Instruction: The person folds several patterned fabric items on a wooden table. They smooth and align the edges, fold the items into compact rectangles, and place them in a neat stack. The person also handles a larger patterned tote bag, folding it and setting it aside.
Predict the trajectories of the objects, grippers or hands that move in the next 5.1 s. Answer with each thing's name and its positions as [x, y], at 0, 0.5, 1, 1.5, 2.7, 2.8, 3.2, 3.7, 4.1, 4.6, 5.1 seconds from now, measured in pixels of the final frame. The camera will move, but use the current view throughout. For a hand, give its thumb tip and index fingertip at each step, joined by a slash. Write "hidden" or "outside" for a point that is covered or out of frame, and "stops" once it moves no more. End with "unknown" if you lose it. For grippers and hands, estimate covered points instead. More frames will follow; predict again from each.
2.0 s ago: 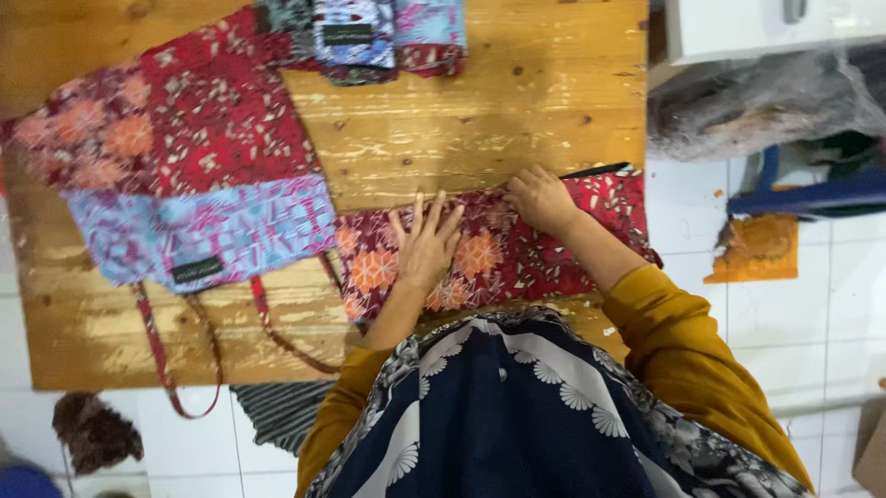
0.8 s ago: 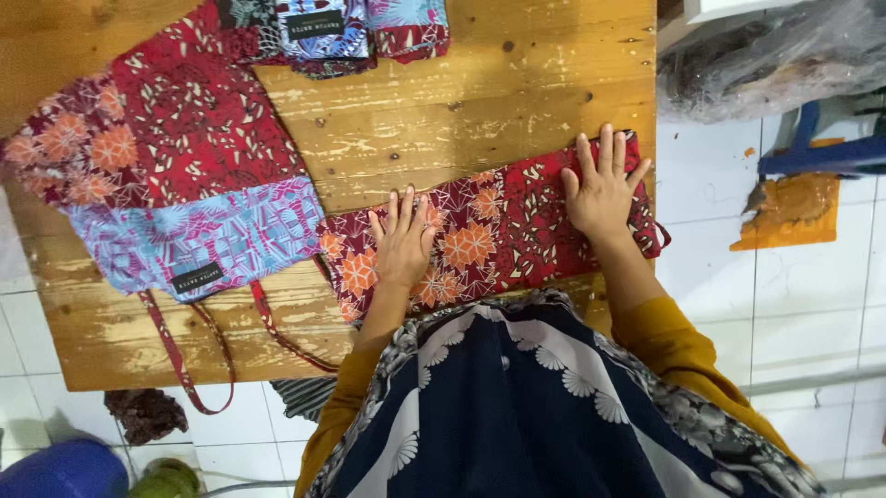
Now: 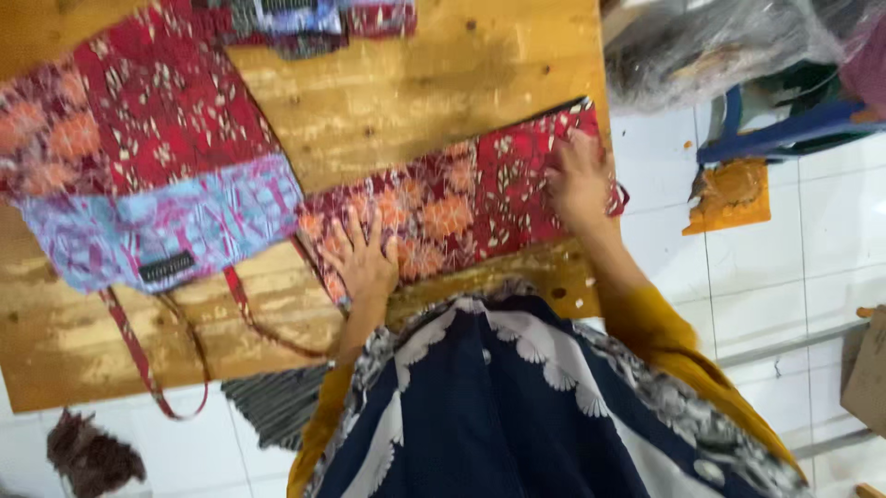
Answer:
red and light blue patchwork tote bag: [460, 205] [457, 202] [458, 199] [461, 204] [464, 204] [464, 211] [420, 152] [466, 143] stops
left hand: [392, 237]/[374, 207] [389, 234]/[373, 207] [390, 233]/[374, 206] [392, 240]/[373, 212] [337, 227]/[317, 222] [333, 232]/[306, 221] [322, 306]/[328, 297] [375, 259]/[360, 232] [395, 267]/[376, 238] [441, 293]/[432, 256] [427, 282]/[414, 245]
right hand: [548, 174]/[556, 144] [605, 186]/[611, 185] [605, 179]/[619, 164] [553, 155]/[565, 118] [569, 133]/[559, 109] [573, 132]/[564, 110] [608, 14]/[598, 6] [475, 185]/[475, 153] [535, 73]/[554, 35] outside [429, 44]/outside

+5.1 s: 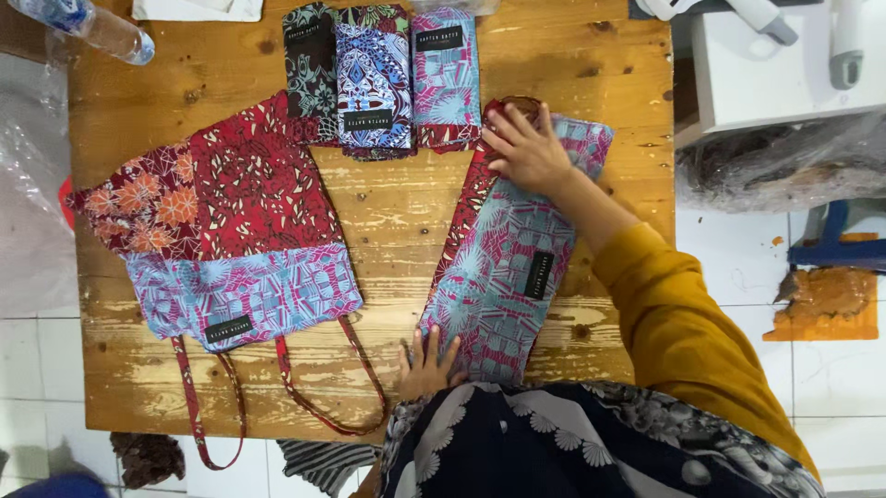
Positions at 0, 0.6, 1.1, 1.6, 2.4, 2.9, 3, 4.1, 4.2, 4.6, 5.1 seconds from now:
red and light blue patchwork tote bag: [512, 249] [509, 247] [525, 275] [507, 262] [522, 241] [528, 247] [531, 249] [531, 281] [524, 292] [512, 256] [510, 277]
left hand: [463, 373]/[455, 335] [443, 354]/[427, 328] [482, 405]/[495, 366] [468, 396]/[483, 375] [474, 332]/[469, 323] [473, 327]/[458, 305] [472, 329]/[458, 306] [478, 406]/[468, 387] [459, 417]/[455, 394] [499, 444]/[508, 398] [467, 391]/[451, 363]
right hand: [495, 159]/[493, 120] [581, 270]/[587, 252] [523, 384]/[528, 347] [530, 395]/[522, 367] [558, 330]/[565, 320] [556, 339]/[576, 323] [551, 355]/[555, 343] [501, 182]/[510, 162] [540, 173]/[542, 149] [609, 191]/[618, 159] [566, 154]/[585, 117]

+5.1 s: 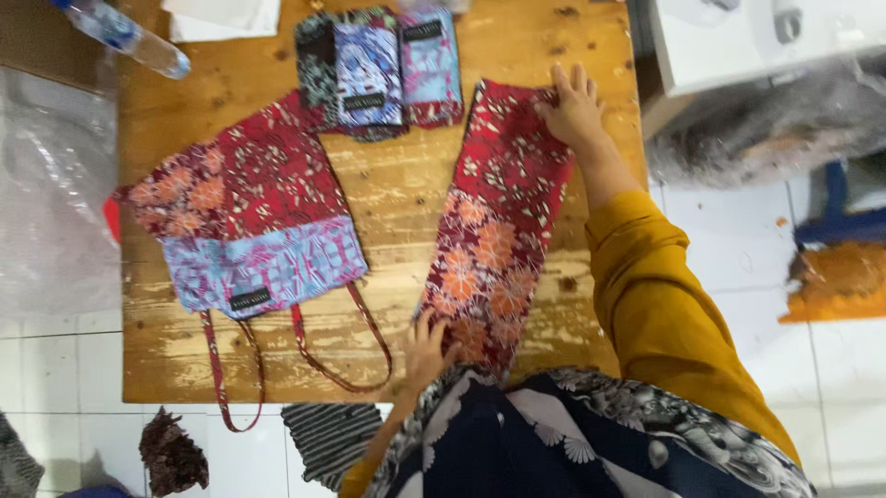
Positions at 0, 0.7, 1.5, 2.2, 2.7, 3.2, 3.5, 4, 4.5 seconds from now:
red and light blue patchwork tote bag: [496, 228] [497, 214] [503, 212] [500, 199] [492, 219] [483, 227] [486, 220] [500, 211] [496, 213]
left hand: [460, 341]/[444, 316] [463, 346]/[446, 321] [466, 341]/[448, 318] [424, 309]/[405, 290] [428, 304]/[417, 285] [405, 309]/[437, 305] [432, 316]/[436, 301] [443, 288]/[440, 284] [438, 297]/[431, 255]
right hand: [542, 110]/[556, 72] [534, 92]/[538, 94] [559, 96]/[558, 93] [484, 254]/[477, 223] [457, 357]/[457, 313] [478, 356]/[463, 321] [490, 321]/[488, 302] [509, 320]/[515, 306] [517, 299]/[535, 281]

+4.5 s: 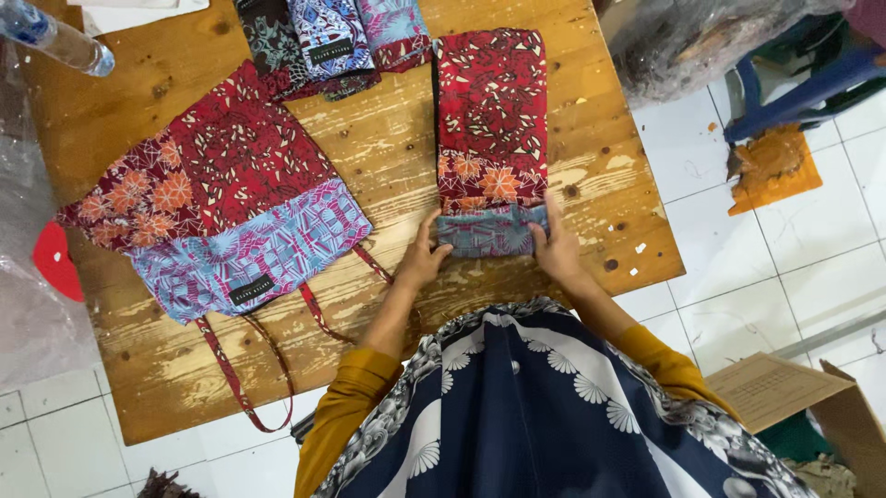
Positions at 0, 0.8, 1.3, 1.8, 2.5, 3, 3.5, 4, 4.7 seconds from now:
red and light blue patchwork tote bag: [491, 144] [494, 140] [491, 143] [484, 146] [489, 146] [492, 129] [501, 118] [493, 136] [497, 153]
left hand: [452, 247]/[434, 207] [440, 237]/[447, 218] [460, 254]/[454, 247] [450, 229]/[436, 224] [471, 257]/[467, 223] [460, 221]/[457, 206] [459, 195]/[451, 185] [456, 195]/[441, 184] [471, 185]/[499, 137]
right hand: [532, 222]/[545, 199] [545, 216]/[547, 215] [545, 204]/[545, 207] [541, 196]/[547, 195] [522, 257]/[512, 224] [548, 205]/[549, 199] [551, 188]/[561, 186] [528, 200]/[539, 171] [517, 141]/[509, 121]

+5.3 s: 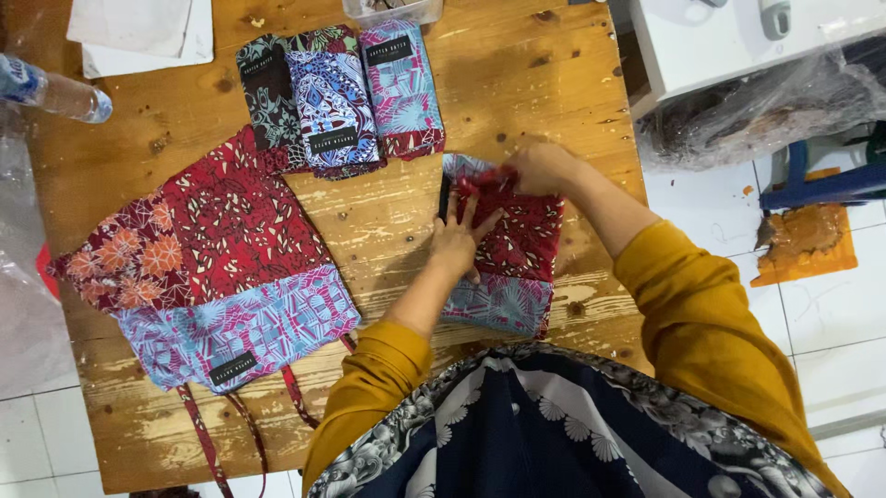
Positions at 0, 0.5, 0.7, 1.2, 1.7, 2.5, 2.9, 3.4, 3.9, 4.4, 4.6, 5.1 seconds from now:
red and light blue patchwork tote bag: [504, 246] [497, 267] [499, 263] [497, 264] [491, 258] [479, 281] [491, 288] [493, 289] [487, 304] [483, 317] stops
left hand: [473, 284]/[501, 209] [475, 275]/[445, 227] [474, 268]/[475, 228] [474, 264]/[474, 232] [460, 269]/[501, 250] [471, 286]/[467, 275] [464, 290]/[449, 268] [454, 301]/[425, 271] [457, 315]/[444, 287] [449, 363]/[455, 361] [446, 356]/[458, 348] [458, 334]/[444, 299]
right hand: [523, 187]/[507, 175] [514, 249]/[492, 224] [513, 255]/[496, 228] [521, 257]/[515, 244] [516, 245]/[515, 220] [498, 289]/[498, 281] [522, 320]/[517, 297] [508, 330]/[511, 292] [542, 311]/[520, 274] [522, 298]/[520, 294] [525, 306]/[517, 291] [504, 299]/[477, 271]

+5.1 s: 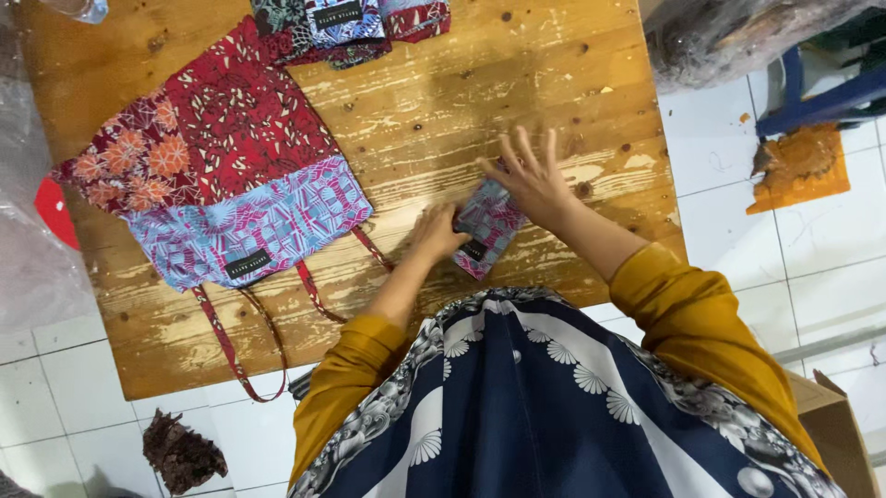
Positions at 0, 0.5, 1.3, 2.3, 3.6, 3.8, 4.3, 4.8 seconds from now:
red and light blue patchwork tote bag: [494, 217] [510, 240] [485, 272] [482, 161] [515, 19] [517, 10] [491, 21] outside
folded light blue and pink bag: [415, 17] [415, 17] [415, 17] [415, 17] outside outside [431, 29] [426, 33]
left hand: [469, 238]/[455, 205] [472, 237]/[481, 229] [449, 247]/[454, 228] [485, 200]/[474, 176] [457, 49]/outside [450, 60]/outside [492, 48]/[474, 13] [503, 73]/[500, 30]
right hand: [515, 191]/[488, 164] [525, 234]/[517, 211] [474, 264]/[476, 242] [493, 124]/[489, 123] outside outside outside [506, 28]/outside

